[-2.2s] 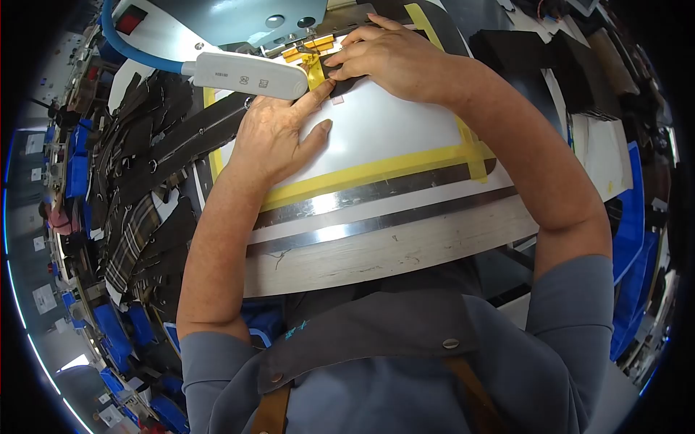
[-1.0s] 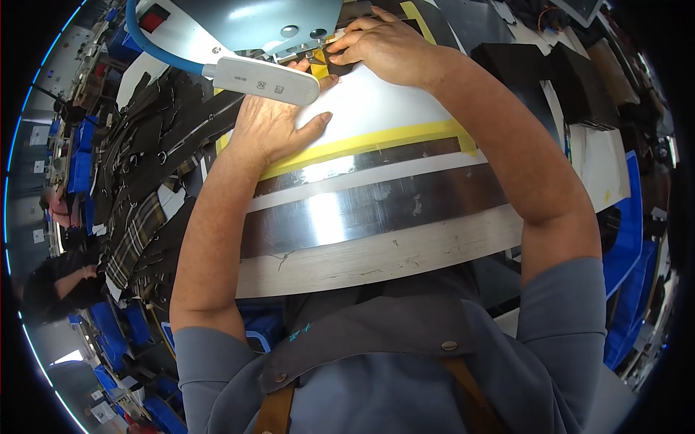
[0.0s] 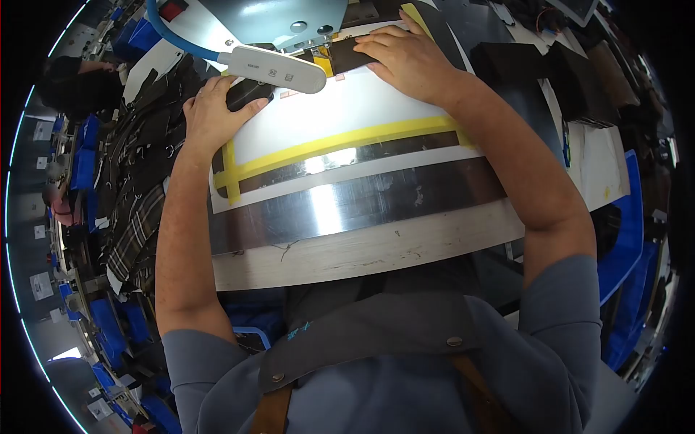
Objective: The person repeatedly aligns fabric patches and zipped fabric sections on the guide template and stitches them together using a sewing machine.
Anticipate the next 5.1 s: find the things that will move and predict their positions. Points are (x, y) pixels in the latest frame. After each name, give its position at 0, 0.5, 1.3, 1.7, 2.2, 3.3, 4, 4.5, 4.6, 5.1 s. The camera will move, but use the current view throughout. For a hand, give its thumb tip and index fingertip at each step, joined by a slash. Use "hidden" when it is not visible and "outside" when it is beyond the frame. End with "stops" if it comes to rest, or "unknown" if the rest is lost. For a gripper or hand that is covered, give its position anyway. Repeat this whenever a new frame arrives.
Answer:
black zippered fabric strip with plaid lining: (241, 95) (229, 123) (216, 175) (210, 177) (193, 142) (210, 128) stops
black rectangular fabric patch: (350, 54) (358, 72) hidden hidden hidden hidden hidden hidden hidden hidden
left hand: (264, 106)/(235, 78) (227, 143)/(229, 118) (167, 176)/(164, 170) (328, 171)/(309, 128) (290, 93)/(273, 90) (311, 104)/(308, 83) (310, 104)/(307, 86) (311, 106)/(308, 87) (309, 104)/(308, 87) (294, 99)/(298, 88)
right hand: (371, 62)/(358, 46) (387, 104)/(375, 82) (316, 160)/(312, 162) (330, 166)/(320, 152) (348, 104)/(342, 92) (358, 97)/(347, 87) (350, 99)/(340, 80) (349, 100)/(342, 83) (349, 99)/(341, 81) (356, 93)/(345, 85)

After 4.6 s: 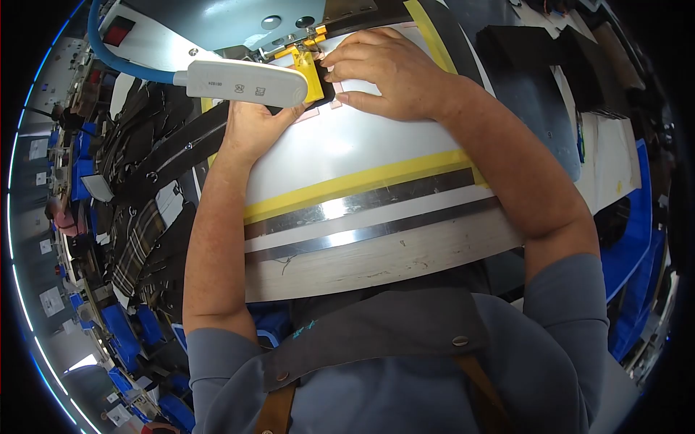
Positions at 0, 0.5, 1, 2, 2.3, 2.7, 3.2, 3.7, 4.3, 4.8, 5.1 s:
black zippered fabric strip with plaid lining: (192, 143) (192, 144) (192, 145) (185, 142) (131, 138) (212, 181) (244, 152) (245, 126) (323, 131) stops
black rectangular fabric patch: hidden hidden hidden hidden hidden hidden (360, 61) (364, 55) (351, 77) (345, 76) (343, 77)
left hand: (300, 103)/(296, 84) (283, 98)/(286, 86) (282, 97)/(285, 88) (128, 184)/(122, 181) (52, 155)/(62, 139) (167, 201)/(163, 182) (252, 179)/(175, 148) (345, 146)/(359, 136) (307, 99)/(301, 82) (323, 69)/(306, 60) (315, 62)/(305, 67)
right hand: (342, 96)/(333, 76) (350, 89)/(337, 80) (350, 89)/(336, 78) (350, 80)/(342, 72) (281, 322)/(274, 311) (294, 149)/(274, 123) (349, 87)/(334, 74) (393, 62)/(369, 28) (369, 78)/(347, 64) (360, 90)/(335, 73) (355, 91)/(333, 75)

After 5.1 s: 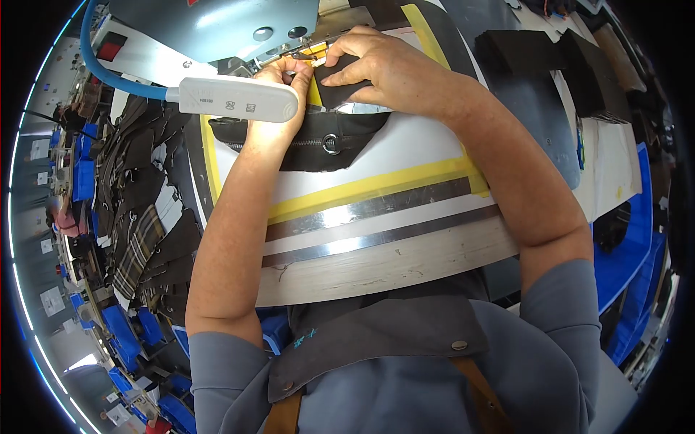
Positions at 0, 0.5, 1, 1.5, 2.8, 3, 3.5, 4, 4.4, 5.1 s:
black zippered fabric strip with plaid lining: (320, 141) (313, 145) (320, 150) (316, 159) (320, 159) (318, 150) (325, 118) (328, 97) (325, 109) (287, 167)
black rectangular fabric patch: (339, 85) (336, 87) (334, 91) (333, 86) (336, 79) (334, 72) (330, 52) (329, 43) (332, 46) (348, 76)
left hand: (312, 69)/(302, 74) (272, 98)/(268, 89) (297, 106)/(305, 81) (296, 124)/(312, 106) (308, 123)/(326, 102) (304, 115)/(322, 94) (294, 104)/(299, 92) (317, 109)/(296, 81) (306, 123)/(295, 93) (226, 159)/(227, 120)
right hand: (351, 99)/(329, 83) (347, 102)/(328, 85) (345, 99)/(328, 84) (345, 103)/(329, 84) (348, 95)/(335, 83) (347, 88)/(335, 78) (338, 66)/(330, 56) (336, 59)/(322, 48) (341, 58)/(322, 49) (390, 84)/(343, 52)

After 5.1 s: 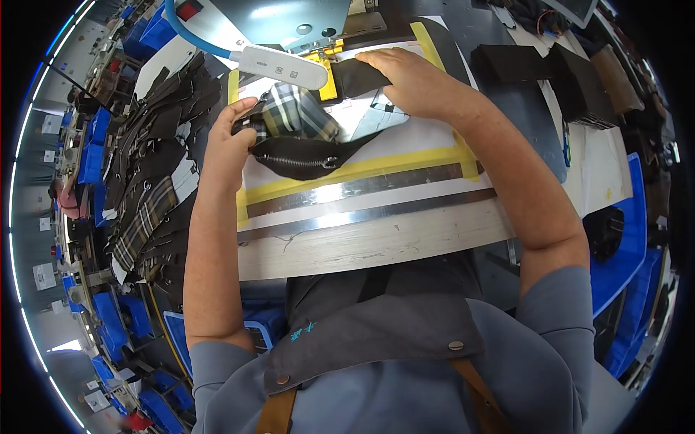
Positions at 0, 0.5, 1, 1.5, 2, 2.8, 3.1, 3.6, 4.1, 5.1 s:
black zippered fabric strip with plaid lining: (304, 146) (298, 177) (576, 194) hidden hidden hidden hidden hidden hidden hidden
black rectangular fabric patch: (362, 76) (375, 112) (635, 171) hidden hidden hidden hidden hidden hidden hidden
black zippered fabric strip with plaid lining: hidden hidden hidden hidden (156, 201) (173, 172) (184, 218) (218, 188) (196, 194) (231, 118)
left hand: (251, 134)/(256, 102) (221, 172)/(246, 139) (364, 237)/(340, 154) (288, 183)/(288, 156) (157, 203)/(144, 193) (168, 177)/(169, 164) (267, 166)/(261, 153) (182, 209)/(177, 193) (300, 156)/(294, 136) (315, 107)/(311, 87)
right hand: (396, 84)/(359, 56) (401, 108)/(371, 98) (656, 184)/(661, 142) (620, 212)/(628, 216) (456, 134)/(451, 121) (317, 177)/(288, 149) (304, 152)/(310, 144) (332, 124)/(344, 130) (333, 131)/(348, 136) (345, 89)/(342, 79)

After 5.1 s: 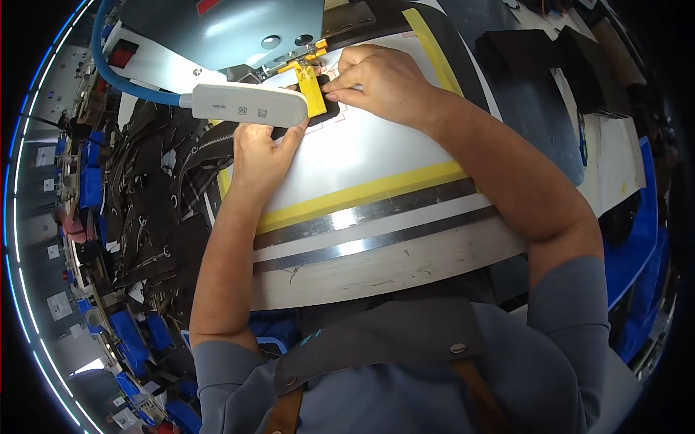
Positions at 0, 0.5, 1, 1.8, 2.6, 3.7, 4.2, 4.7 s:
black zippered fabric strip with plaid lining: (212, 150) (211, 145) (212, 143) (212, 143) (212, 142) (224, 139) (205, 146) (222, 152)
left hand: (303, 124)/(296, 100) (301, 117)/(299, 95) (301, 122)/(297, 95) (303, 120)/(295, 93) (294, 114)/(297, 99) (328, 73)/(309, 67) (268, 97)/(261, 97) (418, 418)/(371, 410)
right hand: (336, 97)/(331, 85) (336, 93)/(332, 83) (346, 93)/(334, 76) (340, 95)/(333, 76) (347, 94)/(338, 87) (348, 95)/(340, 88) (353, 92)/(353, 81) (511, 67)/(523, 54)

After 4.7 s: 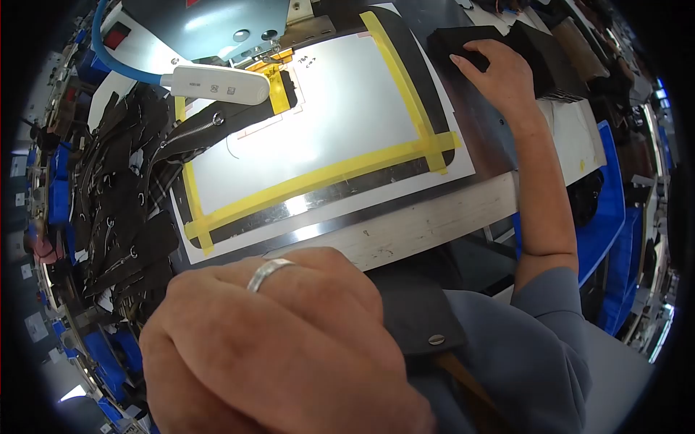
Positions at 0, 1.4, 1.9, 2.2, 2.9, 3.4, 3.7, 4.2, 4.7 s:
black zippered fabric strip with plaid lining: (195, 130) (195, 130) (180, 140) (182, 133) (181, 134) (187, 132) (189, 130) (187, 131) (182, 127)
black rectangular fabric patch: (465, 46) (344, 99) (310, 111) (308, 88) (304, 85) (308, 92) (308, 91) (308, 86) (306, 76)
left hand: (391, 350)/(336, 340) (306, 129)/(314, 126) (273, 115)/(259, 92) (275, 119)/(268, 86) (286, 135)/(287, 95) (289, 136)/(288, 95) (289, 137)/(290, 95) (294, 133)/(291, 90) (293, 125)/(288, 84)
right hand: (458, 58)/(471, 47) (368, 124)/(369, 116) (324, 109)/(297, 100) (319, 83)/(295, 79) (312, 83)/(293, 78) (313, 83)/(290, 79) (313, 82)/(291, 77) (315, 77)/(293, 75) (311, 71)/(291, 64)

